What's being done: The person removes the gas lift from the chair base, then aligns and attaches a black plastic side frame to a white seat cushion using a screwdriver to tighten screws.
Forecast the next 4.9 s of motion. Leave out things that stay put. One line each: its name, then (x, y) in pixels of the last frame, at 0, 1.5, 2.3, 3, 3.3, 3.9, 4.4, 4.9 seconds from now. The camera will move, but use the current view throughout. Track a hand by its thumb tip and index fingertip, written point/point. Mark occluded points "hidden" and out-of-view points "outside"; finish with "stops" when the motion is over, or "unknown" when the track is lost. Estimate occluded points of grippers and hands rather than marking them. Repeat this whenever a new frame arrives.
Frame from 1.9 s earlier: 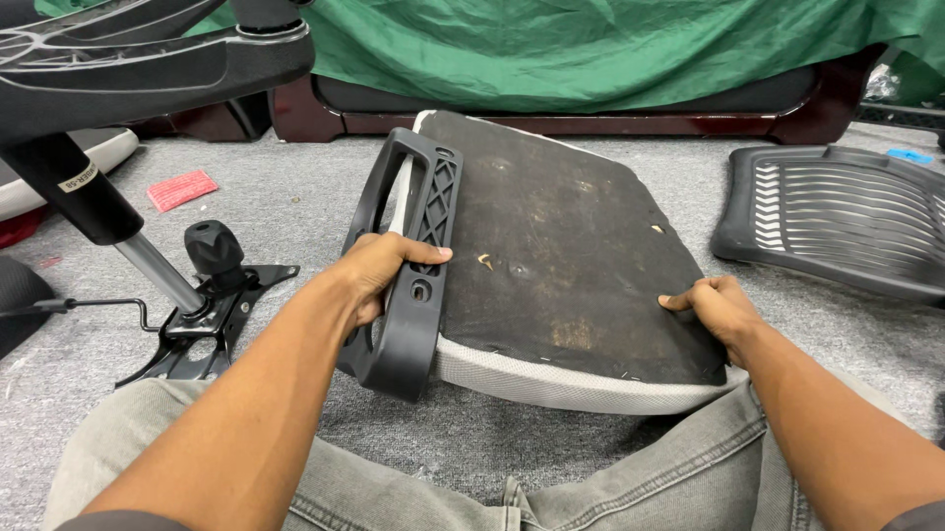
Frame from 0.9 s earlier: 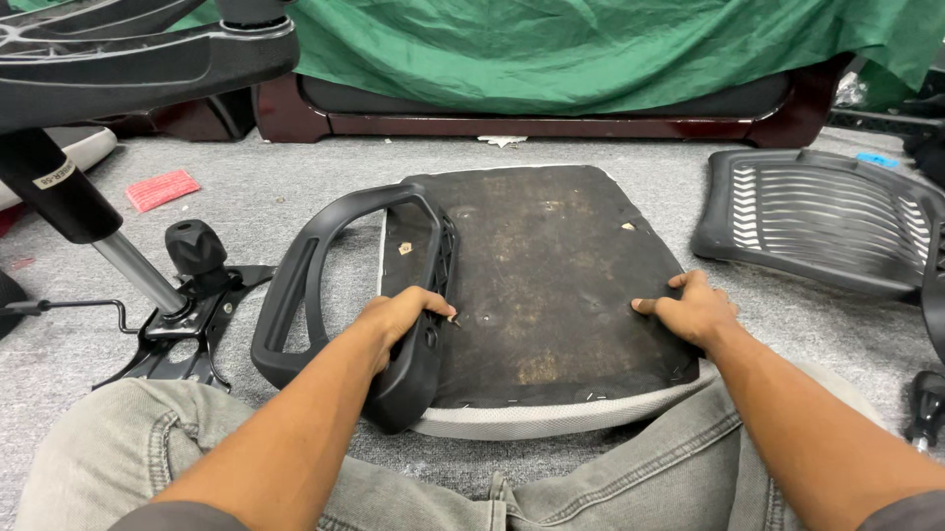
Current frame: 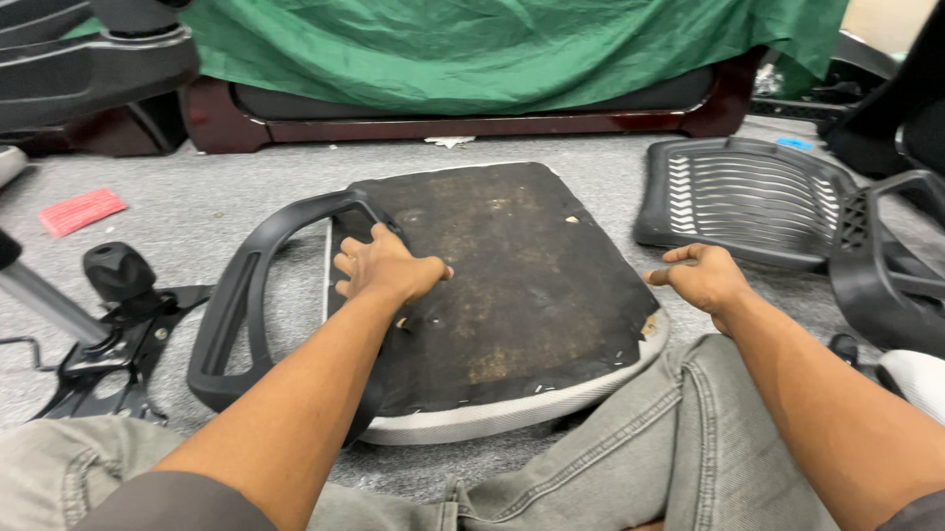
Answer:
small metal screw: hidden hidden (780, 360) hidden hidden hidden (701, 247) (562, 231)
left hand: (448, 275)/(378, 237) (610, 312)/(598, 292) (611, 319)/(602, 298) (607, 320)/(600, 300) (608, 322)/(600, 302) (608, 322)/(601, 300) (592, 296)/(584, 276) (548, 256)/(542, 250)
right hand: (648, 279)/(666, 261) (777, 380)/(772, 373) (791, 381)/(784, 374) (754, 373)/(764, 364) (762, 374)/(759, 368) (761, 340)/(759, 335) (718, 251)/(714, 246) (578, 237)/(577, 232)

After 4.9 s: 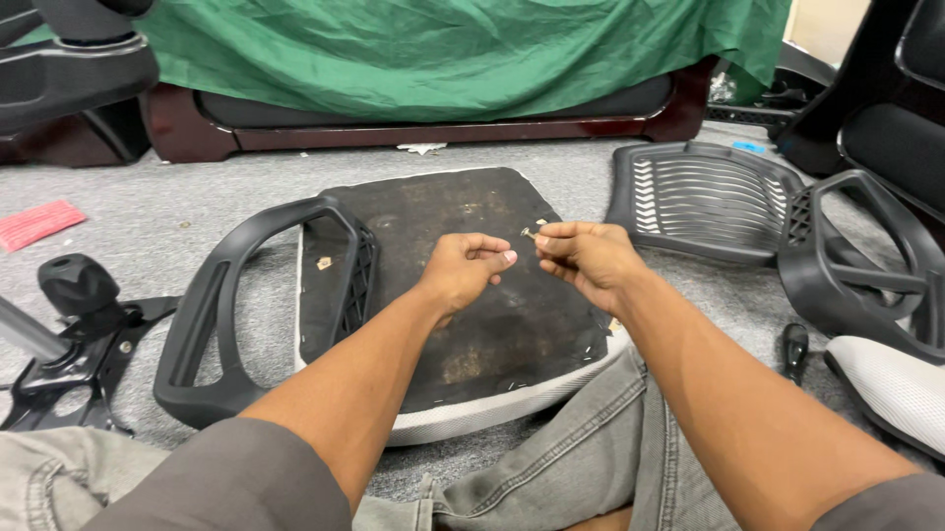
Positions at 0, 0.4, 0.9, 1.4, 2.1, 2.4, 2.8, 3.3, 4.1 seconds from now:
small metal screw: (527, 233) (482, 244) (484, 248) (503, 254) (514, 269) (513, 265) (511, 264) (508, 269) (443, 260)
black-handled flathead screwdriver: hidden hidden hidden hidden hidden hidden hidden (666, 250) (583, 245)
left hand: (514, 257)/(509, 252) (488, 255)/(489, 246) (491, 257)/(487, 257) (509, 267)/(504, 266) (519, 278)/(513, 281) (517, 275)/(513, 278) (514, 273)/(510, 276) (511, 277)/(507, 280) (447, 268)/(446, 272)
right hand: (542, 238)/(541, 234) (497, 249)/(490, 246) (538, 253)/(537, 249) (628, 271)/(623, 273) (677, 330)/(678, 334) (667, 348)/(668, 347) (669, 319)/(667, 328) (688, 205)/(689, 221) (589, 199)/(601, 207)

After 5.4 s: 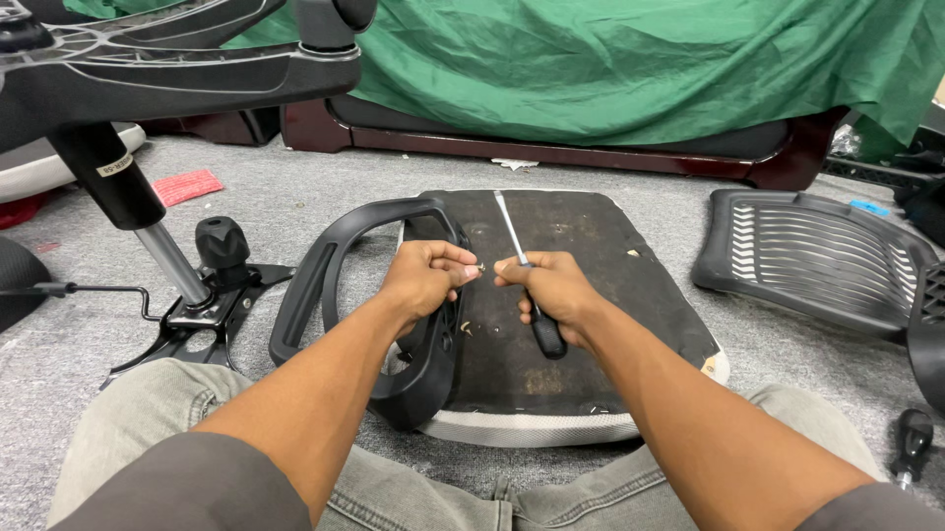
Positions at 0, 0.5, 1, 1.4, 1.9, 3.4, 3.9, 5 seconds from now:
white seat cushion with black underside: (546, 314) (546, 314) (546, 314) (546, 314) (552, 298) (559, 273) (561, 279) (542, 295)
black plastic armrest frame: (381, 307) (381, 307) (385, 305) (385, 302) (386, 295) (447, 262) (453, 285) (436, 331)
small metal screw: (480, 267) (480, 265) (498, 273) (494, 280) (494, 264) hidden hidden (445, 202)
black-handled flathead screwdriver: (530, 283) (519, 277) (532, 279) (527, 285) (529, 270) (519, 221) (523, 223) (486, 206)
left hand: (474, 274)/(473, 266) (475, 267)/(471, 258) (459, 269)/(406, 292) (458, 265)/(429, 296) (448, 261)/(440, 283) (466, 200)/(478, 216) (477, 188)/(485, 215) (461, 241)/(442, 274)
right hand: (499, 268)/(497, 275) (487, 268)/(486, 271) (501, 274)/(503, 277) (498, 279)/(499, 281) (501, 260)/(500, 265) (490, 203)/(489, 215) (491, 209)/(490, 224) (452, 196)/(465, 205)

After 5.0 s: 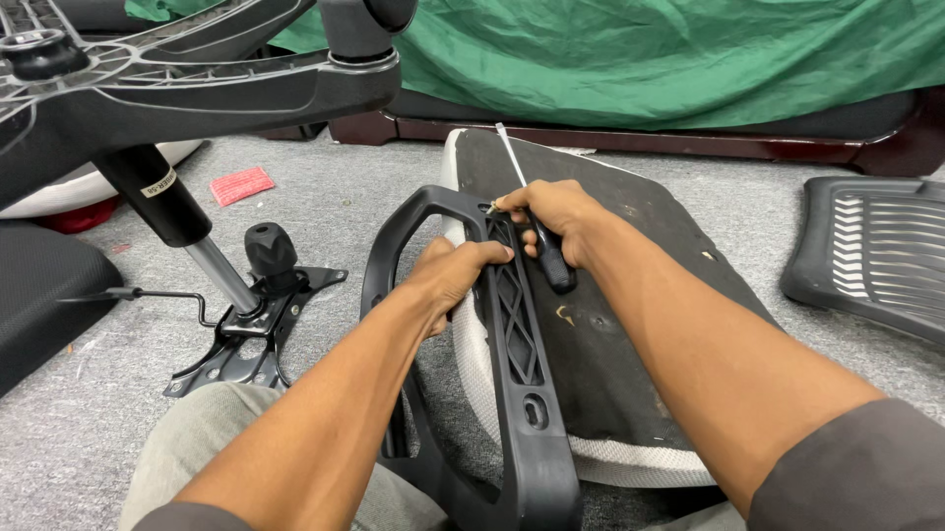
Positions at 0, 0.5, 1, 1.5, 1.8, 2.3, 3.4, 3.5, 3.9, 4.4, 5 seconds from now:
black plastic armrest frame: (480, 354) (485, 353) (503, 348) (509, 343) (521, 344) (519, 339) (508, 329) (508, 329) (506, 330) (491, 329) (494, 327)
black-handled flathead screwdriver: (534, 214) (539, 216) (545, 208) (534, 191) (524, 201) (527, 193) (520, 182) (515, 182) (500, 197) (501, 193) (508, 194)
left hand: (508, 254)/(487, 287) (511, 252)/(472, 264) (501, 198)/(474, 242) (472, 211)/(465, 231) (457, 209)/(461, 230) (461, 218)/(462, 237) (483, 226)/(473, 260) (482, 230)/(470, 262) (478, 225)/(462, 250) (523, 276)/(455, 267) (534, 278)/(446, 258)
right hand: (498, 203)/(512, 213) (498, 209)/(505, 218) (503, 198)/(514, 202) (501, 195)/(504, 202) (483, 239)/(504, 202) (492, 219)/(504, 200) (491, 201)/(504, 198) (485, 203)/(502, 187) (479, 210)/(502, 193) (475, 208)/(495, 192) (477, 220)/(503, 205)

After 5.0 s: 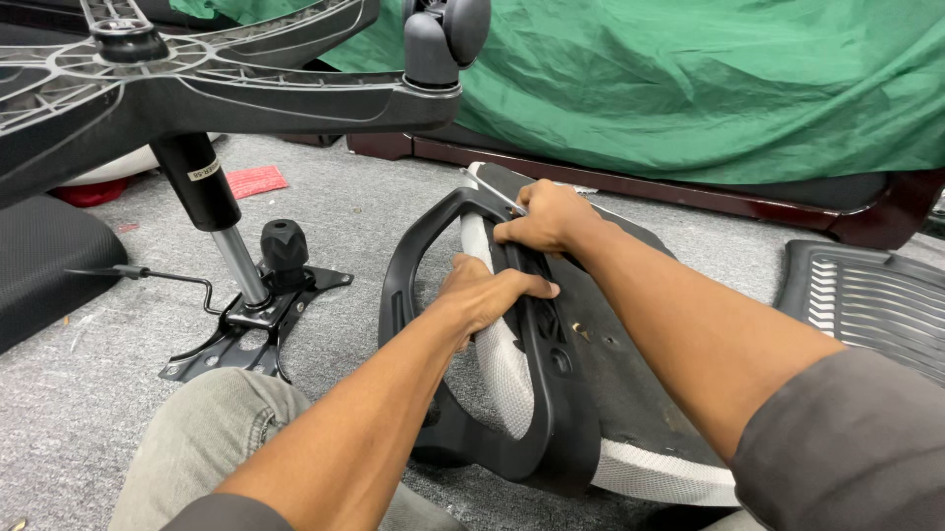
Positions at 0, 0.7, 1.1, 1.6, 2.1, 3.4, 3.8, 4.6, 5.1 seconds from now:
white seat cushion with black underside: (602, 336) (614, 336) (611, 336) (605, 335) (606, 337) (617, 339) (625, 339) (637, 335) (633, 335)
black plastic armrest frame: (505, 339) (535, 333) (541, 340) (537, 350) (538, 350) (514, 350) (519, 351) (513, 354) (508, 353)
black-handled flathead screwdriver: (532, 217) (553, 197) (566, 205) (546, 212) (551, 224) (552, 228) (560, 233) (606, 233) (604, 162)
left hand: (553, 296)/(466, 269) (532, 272)/(478, 262) (536, 279)/(480, 266) (533, 285)/(478, 268) (585, 297)/(493, 276) (549, 270)/(525, 294) (553, 272)/(525, 286) (549, 275)/(522, 290) (547, 281)/(528, 293)
right hand: (500, 237)/(524, 226) (522, 226)/(551, 215) (532, 233)/(554, 217) (516, 244)/(533, 226) (525, 230)/(537, 243) (534, 234)/(531, 237) (541, 238)/(527, 228) (617, 233)/(612, 229) (624, 139)/(644, 115)

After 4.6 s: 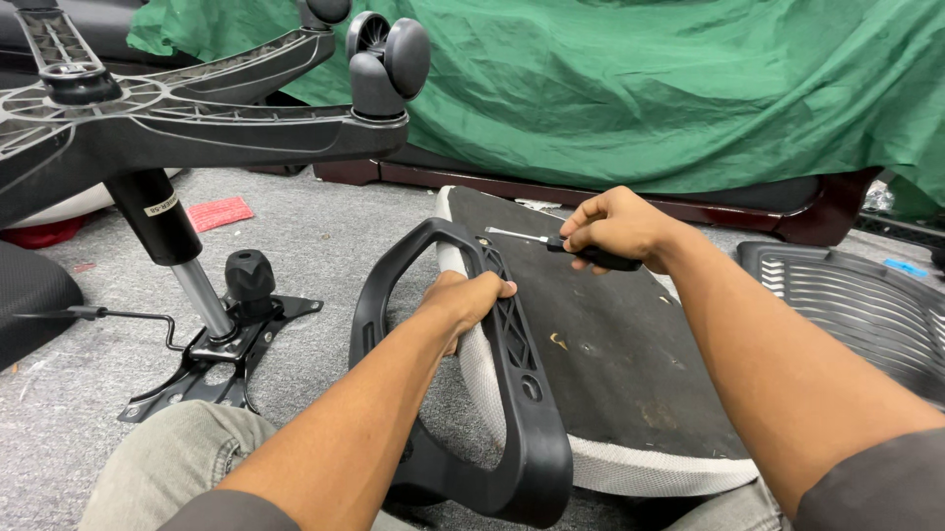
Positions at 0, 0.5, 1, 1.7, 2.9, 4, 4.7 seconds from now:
black-handled flathead screwdriver: (564, 245) (555, 177) (542, 179) (521, 171) (526, 176) stops
right hand: (574, 244)/(569, 240) (572, 155)/(589, 131) (550, 143)/(576, 128) (534, 132)/(541, 120) (536, 129)/(555, 130) (529, 116)/(559, 128) (533, 121)/(562, 138)

